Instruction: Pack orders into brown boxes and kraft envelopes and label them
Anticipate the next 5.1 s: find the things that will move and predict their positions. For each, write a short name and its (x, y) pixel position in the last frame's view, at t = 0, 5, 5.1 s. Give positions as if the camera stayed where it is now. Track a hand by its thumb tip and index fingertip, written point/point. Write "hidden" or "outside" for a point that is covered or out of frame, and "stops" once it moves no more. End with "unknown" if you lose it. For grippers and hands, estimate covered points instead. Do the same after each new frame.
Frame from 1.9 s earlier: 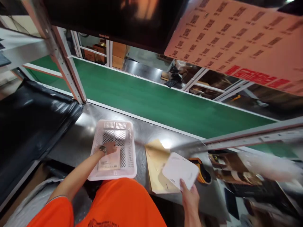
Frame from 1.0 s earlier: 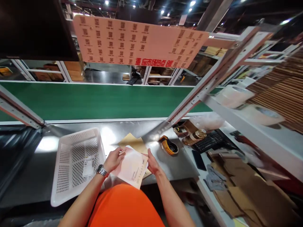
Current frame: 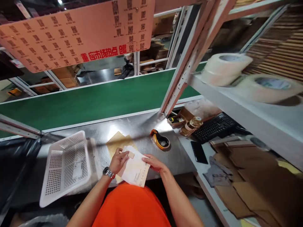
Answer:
pale pink printed packet: (135, 169) (140, 166) (141, 163)

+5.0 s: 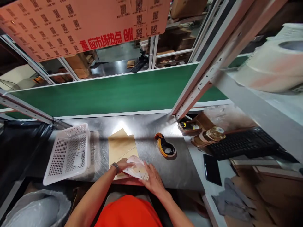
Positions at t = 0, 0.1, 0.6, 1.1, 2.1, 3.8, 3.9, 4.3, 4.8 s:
pale pink printed packet: (136, 169) (138, 166) (132, 165) (132, 172) (130, 169) (131, 166) (133, 165) (130, 165) (126, 165)
kraft padded envelope: hidden (123, 160) (121, 161) (120, 161) (113, 155) (113, 157) (114, 157) (116, 158) (117, 161)
right hand: (142, 179)/(142, 162) (143, 177)/(144, 161) (137, 180)/(139, 158) (132, 148)/(131, 155) (133, 186)/(138, 159) (132, 178)/(135, 165) (134, 176)/(136, 167) unknown

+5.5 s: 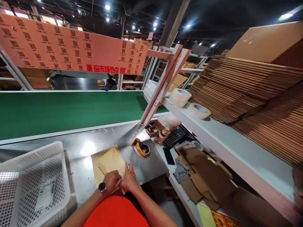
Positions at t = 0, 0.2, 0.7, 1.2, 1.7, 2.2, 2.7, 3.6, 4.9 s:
kraft padded envelope: (110, 172) (110, 176) (109, 175) (110, 180) (110, 182) (114, 178) (113, 178) (125, 184) (115, 171)
left hand: (120, 179)/(121, 182) (113, 169)/(110, 166) (105, 182)/(106, 180) (106, 172)/(103, 176) (105, 174)/(102, 178) (112, 172)/(113, 175) (118, 170)/(121, 174) (124, 189)/(127, 181) (113, 182)/(117, 175)
right hand: (119, 183)/(126, 163) (115, 183)/(124, 164) (119, 184)/(119, 178) (121, 172)/(119, 172) (121, 174)/(119, 175) (122, 169)/(120, 170) (118, 171)/(117, 174) (130, 185)/(130, 184) (127, 175)/(127, 172)

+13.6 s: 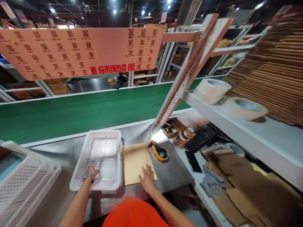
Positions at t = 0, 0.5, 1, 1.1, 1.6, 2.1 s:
white shipping label: (97, 169) (129, 172) (139, 179) (143, 182) (161, 193) outside
left hand: (99, 171)/(97, 169) (134, 176)/(131, 170) (143, 184)/(142, 187) (146, 188)/(145, 190) (167, 200)/(163, 200) outside
right hand: (141, 176)/(142, 168) (130, 169)/(130, 172) (147, 193)/(143, 193) (152, 198)/(148, 197) (179, 217)/(170, 212) outside

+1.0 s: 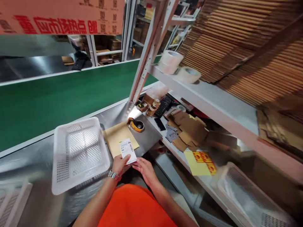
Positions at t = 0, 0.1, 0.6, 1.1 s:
white shipping label: (127, 151) (131, 152) (146, 154) (180, 172)
left hand: (131, 154)/(131, 156) (135, 155)/(133, 157) (151, 156)/(147, 158) (183, 176)/(180, 177)
right hand: (137, 158)/(133, 160) (141, 160)/(137, 161) (160, 162)/(154, 163) (182, 173)/(177, 177)

